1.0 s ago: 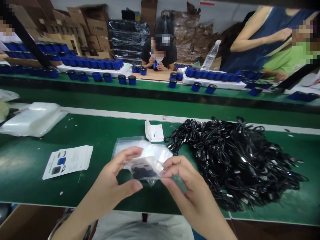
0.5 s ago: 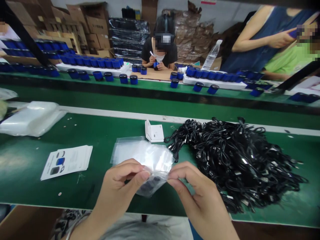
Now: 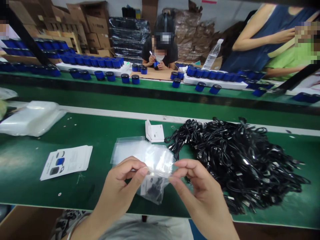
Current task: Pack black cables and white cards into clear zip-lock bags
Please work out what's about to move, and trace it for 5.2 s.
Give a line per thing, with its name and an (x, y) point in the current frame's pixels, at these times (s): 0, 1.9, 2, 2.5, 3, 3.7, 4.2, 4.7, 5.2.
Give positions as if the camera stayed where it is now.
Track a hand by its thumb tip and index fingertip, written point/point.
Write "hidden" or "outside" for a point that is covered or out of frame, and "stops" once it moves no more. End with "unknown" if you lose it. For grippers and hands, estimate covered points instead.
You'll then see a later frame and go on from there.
clear zip-lock bag: hidden hidden (139, 188) (148, 186) (149, 187) (146, 180) (128, 172) (127, 170) (130, 147)
white printed card: hidden hidden hidden hidden hidden hidden hidden (154, 131) (136, 177)
right hand: (174, 175)/(174, 166) (153, 182)/(143, 178) (150, 188)/(139, 190) (153, 186)/(153, 196) (145, 186)/(151, 198) (149, 186)/(148, 198) (150, 132)/(154, 133) (148, 124)/(149, 125) (144, 184)/(143, 195)

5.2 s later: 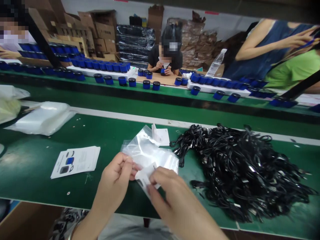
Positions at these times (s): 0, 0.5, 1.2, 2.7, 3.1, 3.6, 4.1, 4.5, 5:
clear zip-lock bag: (140, 149) (139, 146) (156, 166) (156, 174) (153, 159) (145, 153) (153, 153) (154, 152) (153, 155)
white printed card: (147, 179) (146, 183) (161, 185) (155, 170) (153, 154) (146, 145) (155, 148) (154, 146) (152, 149)
coiled black cable: hidden hidden hidden hidden hidden (152, 182) (169, 184) (168, 177) (162, 177)
left hand: (133, 157)/(134, 166) (130, 154)/(133, 162) (149, 173)/(150, 184) (153, 192)/(156, 205) (148, 171)/(148, 184) (137, 167)/(140, 177) (142, 168)/(145, 179) (150, 173)/(153, 184) (150, 175)/(151, 189)
right hand: (154, 186)/(154, 196) (143, 192)/(138, 198) (165, 192)/(157, 189) (165, 178)/(164, 175) (186, 154)/(186, 162) (157, 181)/(162, 164) (177, 191)/(174, 191) (170, 190)/(168, 186) (164, 190)/(158, 171)

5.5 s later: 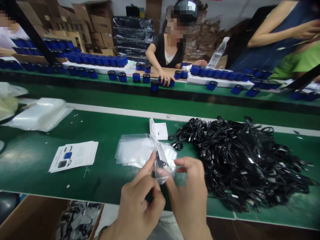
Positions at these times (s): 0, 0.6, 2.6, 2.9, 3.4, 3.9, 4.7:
clear zip-lock bag: (161, 161) (151, 182) hidden hidden hidden hidden hidden
white printed card: (159, 152) (149, 181) hidden hidden hidden hidden hidden
coiled black cable: (160, 162) (144, 183) hidden hidden hidden hidden hidden
clear zip-lock bag: hidden hidden hidden hidden (135, 170) (137, 185) (140, 184)
left hand: (155, 184)/(158, 194) (159, 187)/(160, 183) (97, 186)/(100, 178) (121, 156)/(124, 150) (123, 170)/(133, 175) (125, 198)/(129, 184) (139, 188)/(145, 197)
right hand: (166, 167)/(171, 162) (168, 188)/(164, 174) (144, 161)/(139, 151) (147, 161)/(141, 162) (156, 164)/(149, 176) (136, 188)/(139, 194) (135, 197)/(143, 199)

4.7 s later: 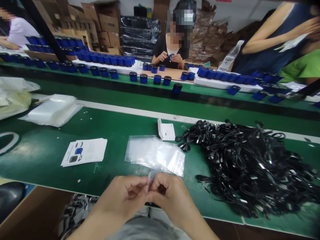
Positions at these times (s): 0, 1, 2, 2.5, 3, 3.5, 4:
clear zip-lock bag: (150, 183) (152, 171) (137, 157) (140, 139) (141, 134) (149, 145) (146, 161)
white printed card: hidden hidden (164, 129) (159, 166) (147, 171) (156, 172) (149, 162)
left hand: (150, 187)/(155, 195) (152, 176)/(150, 187) (134, 163)/(129, 176) (134, 149)/(134, 158) (134, 146)/(134, 153) (146, 162)/(147, 169) (154, 183)/(162, 187)
right hand: (144, 195)/(153, 198) (158, 180)/(152, 180) (158, 121)/(158, 121) (164, 156)/(167, 165) (141, 182)/(137, 187) (162, 179)/(157, 179) (163, 168)/(166, 167)

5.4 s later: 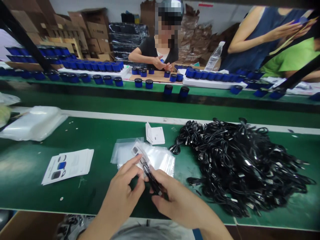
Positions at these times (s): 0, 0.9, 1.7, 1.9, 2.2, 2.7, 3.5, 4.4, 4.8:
clear zip-lock bag: (141, 160) (143, 197) (147, 201) (148, 204) (142, 214) outside hidden hidden hidden
white printed card: (141, 157) (140, 197) (146, 203) (146, 207) (141, 216) outside hidden hidden hidden
coiled black cable: (153, 181) (145, 198) (146, 203) (147, 207) (142, 216) outside hidden hidden hidden
stack of clear zip-lock bags: (145, 157) (145, 157) (145, 157) (145, 157) (145, 157) (145, 157) (142, 160) (145, 163) (145, 165)
left hand: (140, 175)/(143, 182) (149, 200)/(149, 172) (139, 182)/(142, 192) (142, 190)/(144, 200) (142, 197)/(145, 206) (96, 237)/outside (125, 156)/(126, 144) (136, 145)/(141, 141) (133, 146)/(136, 152)
right hand: (154, 196)/(140, 178) (152, 188)/(147, 195) (161, 187)/(163, 200) (160, 192)/(162, 204) (151, 200)/(151, 211) (126, 230)/(119, 223) (151, 175)/(146, 166) (155, 176)/(151, 176) (158, 162)/(161, 145)

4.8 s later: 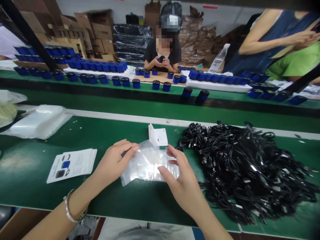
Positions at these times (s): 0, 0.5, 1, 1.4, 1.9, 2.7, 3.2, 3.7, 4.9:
clear zip-lock bag: (151, 157) (149, 180) (147, 185) (147, 187) (146, 184) (147, 180) (132, 168) (132, 166) (146, 159)
white printed card: hidden hidden hidden hidden hidden hidden hidden (156, 133) (151, 190)
left hand: (137, 148)/(140, 153) (142, 177)/(144, 172) (148, 191)/(150, 200) (149, 194)/(151, 206) (145, 190)/(151, 192) (146, 185)/(140, 202) (126, 177)/(125, 190) (128, 175)/(127, 189) (141, 179)/(140, 196)
right hand: (162, 164)/(165, 148) (155, 180)/(157, 189) (144, 191)/(152, 198) (143, 196)/(150, 200) (152, 191)/(145, 197) (153, 188)/(145, 187) (148, 126)/(157, 123) (152, 129)/(152, 129) (159, 195)/(152, 197)

